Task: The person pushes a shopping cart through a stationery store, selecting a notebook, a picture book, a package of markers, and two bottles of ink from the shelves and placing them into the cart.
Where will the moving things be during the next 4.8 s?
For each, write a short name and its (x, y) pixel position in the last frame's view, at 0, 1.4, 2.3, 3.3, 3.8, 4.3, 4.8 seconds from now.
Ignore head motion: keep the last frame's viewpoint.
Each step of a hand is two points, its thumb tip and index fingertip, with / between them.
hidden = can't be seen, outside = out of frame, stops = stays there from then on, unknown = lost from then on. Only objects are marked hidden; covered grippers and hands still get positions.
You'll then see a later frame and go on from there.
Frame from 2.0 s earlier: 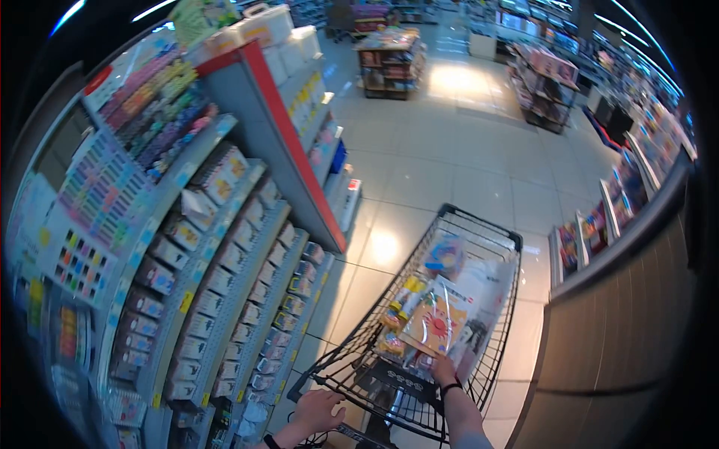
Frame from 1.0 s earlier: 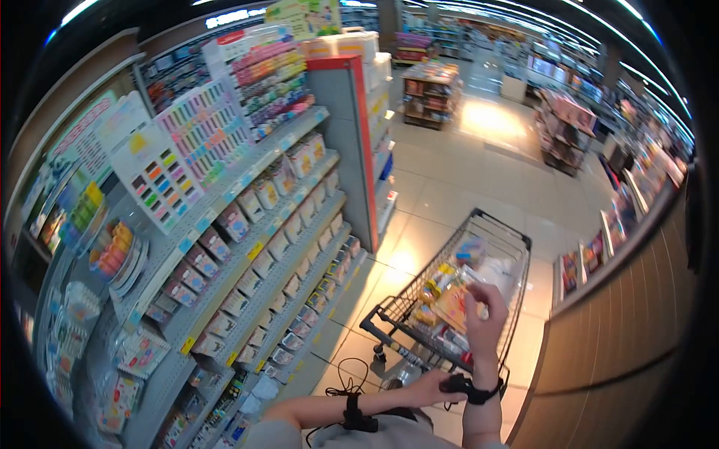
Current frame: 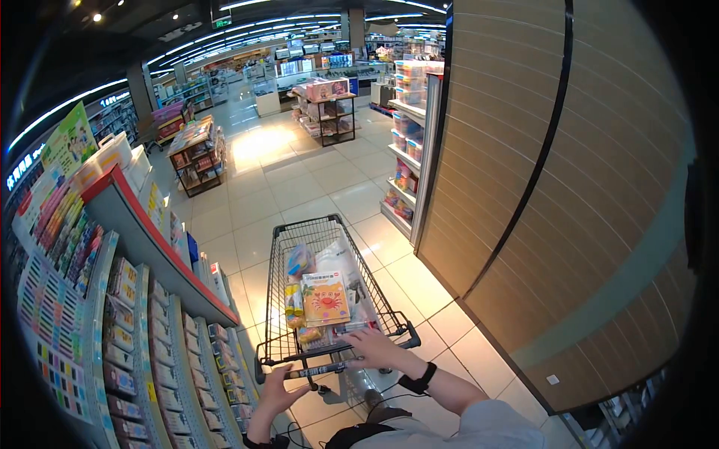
black wire shopping cart: (324, 294) (281, 239) (276, 214) (311, 237) (329, 258) (346, 287) (370, 333)
left hand: (312, 390)/(295, 366) (268, 281)/(264, 281) (268, 252)/(266, 252) (375, 253)/(371, 255) (416, 247)/(413, 250) (433, 249)/(434, 252) (436, 266)/(438, 269)
right hand: (351, 358)/(348, 343) (339, 261)/(340, 257) (324, 233)/(332, 230) (384, 207)/(383, 206) (394, 203)/(390, 204) (382, 211)/(378, 214) (363, 249)/(360, 253)

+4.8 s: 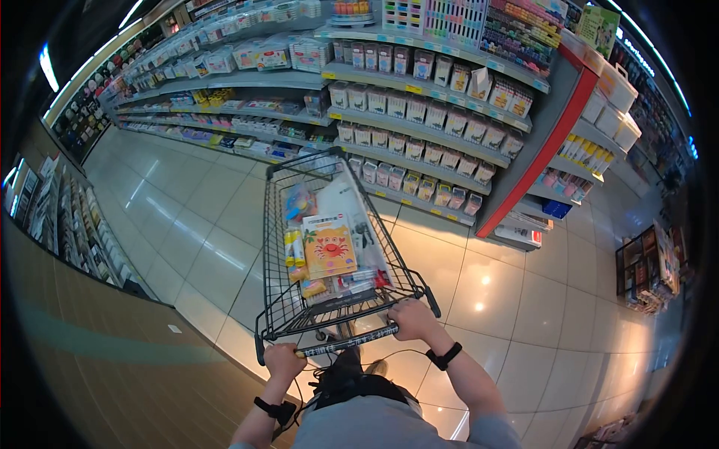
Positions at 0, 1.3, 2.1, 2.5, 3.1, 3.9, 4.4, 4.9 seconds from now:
black wire shopping cart: (328, 249) (219, 166) (178, 154) (168, 150) (165, 141) (146, 138) (138, 145) (135, 141)
left hand: (301, 356)/(297, 353) (216, 231)/(214, 233) (172, 204)/(170, 204) (160, 194)/(159, 194) (153, 183)/(151, 183) (143, 165)/(142, 166) (141, 160)/(140, 162) (137, 157)/(136, 158)
right hand: (399, 328)/(398, 319) (261, 176)/(258, 171) (206, 162)/(203, 158) (193, 156)/(190, 152) (181, 149)/(178, 146) (167, 136)/(165, 133) (167, 131)/(166, 130) (161, 130)/(161, 129)

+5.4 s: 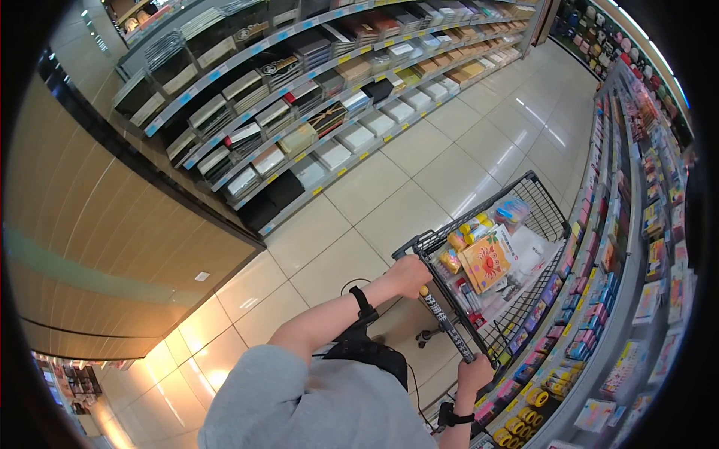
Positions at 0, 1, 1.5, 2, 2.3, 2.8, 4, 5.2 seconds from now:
black wire shopping cart: (492, 267) (505, 174) (477, 159) (479, 176) (480, 172) (482, 176) (542, 142) (533, 164)
pale green notebook: (298, 139) (298, 139) (298, 139) (298, 143) (298, 140) (301, 156) (524, 156) (508, 204)
left hand: (415, 289)/(418, 284) (464, 192)/(469, 187) (308, 150)/(309, 153) (289, 141)/(295, 145) (289, 135)/(294, 143) (300, 156)/(301, 159) (484, 131)/(488, 132) (490, 167)/(488, 165)
right hand: (470, 361)/(473, 362) (486, 239)/(495, 234) (488, 210)/(498, 205) (502, 219)/(510, 219) (497, 210)/(506, 210) (503, 220)/(509, 218) (540, 133)/(548, 140) (537, 190)/(535, 194)

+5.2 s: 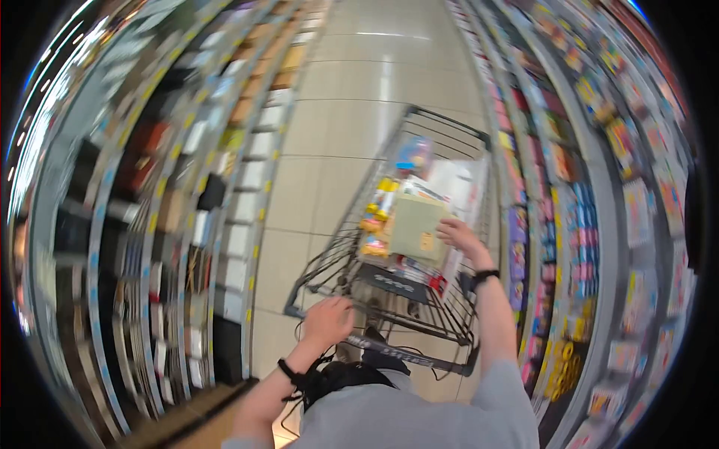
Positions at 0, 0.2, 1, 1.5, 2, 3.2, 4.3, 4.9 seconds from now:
black wire shopping cart: (413, 236) (390, 256) (382, 290) (395, 260) (401, 216) (335, 97) (330, 37) (326, 18)
pale green notebook: (418, 228) (391, 97) stops
left hand: (353, 311)/(350, 307) (355, 321)/(345, 316) (358, 349)/(355, 342) (358, 344)/(355, 339) (359, 297)/(356, 292) (304, 154)/(303, 151) (295, 76)/(295, 74) (301, 45)/(300, 43)
right hand: (441, 229)/(442, 224) (443, 280)/(441, 260) (455, 368)/(460, 366) (468, 354)/(473, 351) (478, 296)/(481, 296) (408, 161)/(409, 159) (370, 77)/(375, 74) (365, 45)/(369, 43)

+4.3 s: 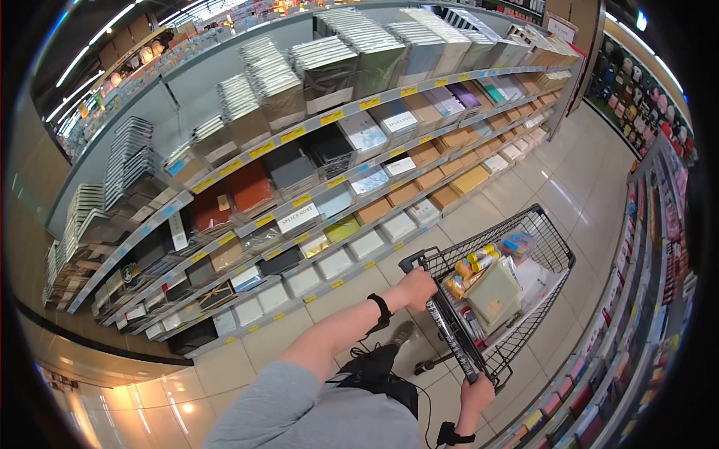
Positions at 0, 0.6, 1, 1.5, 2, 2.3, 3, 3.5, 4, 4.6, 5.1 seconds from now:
black wire shopping cart: (497, 292) (523, 235) (537, 216) (558, 196) (570, 189) (574, 186) (576, 171) (579, 165) (590, 164) (597, 163) (599, 160)
left hand: (421, 301)/(424, 297) (470, 249)/(472, 245) (491, 224)/(493, 220) (511, 202)/(512, 199) (528, 193)/(529, 190) (536, 190)/(537, 188) (546, 183)/(547, 181) (555, 173)/(556, 170) (561, 165)/(561, 162) (569, 159)/(569, 158) (575, 158)/(574, 157)
right hand: (470, 379)/(475, 383) (515, 323)/(519, 325) (531, 295)/(536, 296) (543, 260)/(542, 265) (561, 244)/(562, 243) (570, 238)/(572, 237) (582, 222)/(582, 220) (587, 210)/(588, 211) (587, 202)/(587, 206) (593, 195)/(593, 197) (598, 191)/(599, 192)

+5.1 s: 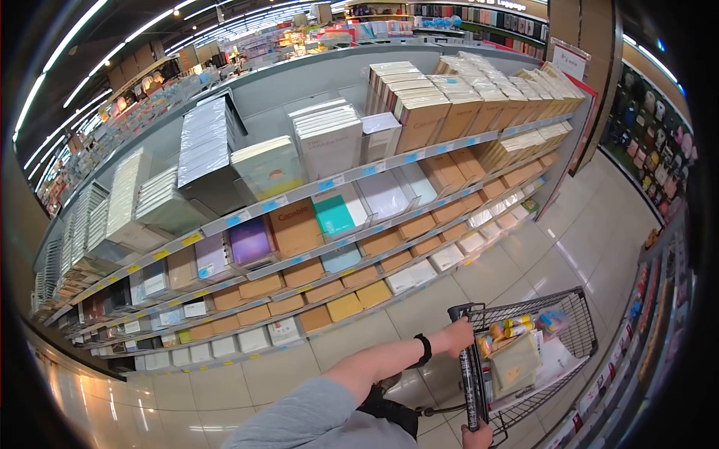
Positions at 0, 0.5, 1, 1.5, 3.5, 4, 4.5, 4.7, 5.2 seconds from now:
black wire shopping cart: (522, 357) (543, 344) (566, 331) (587, 324) hidden (656, 292) (656, 291) (657, 290) (659, 300)
left hand: (455, 351)/(458, 345) (478, 345)/(481, 339) (509, 343)/(510, 339) (541, 330)/(542, 325) unknown
right hand: (465, 427)/(479, 421) (488, 419)/(499, 417) (526, 410)/(532, 405) (561, 391)/(565, 386) unknown

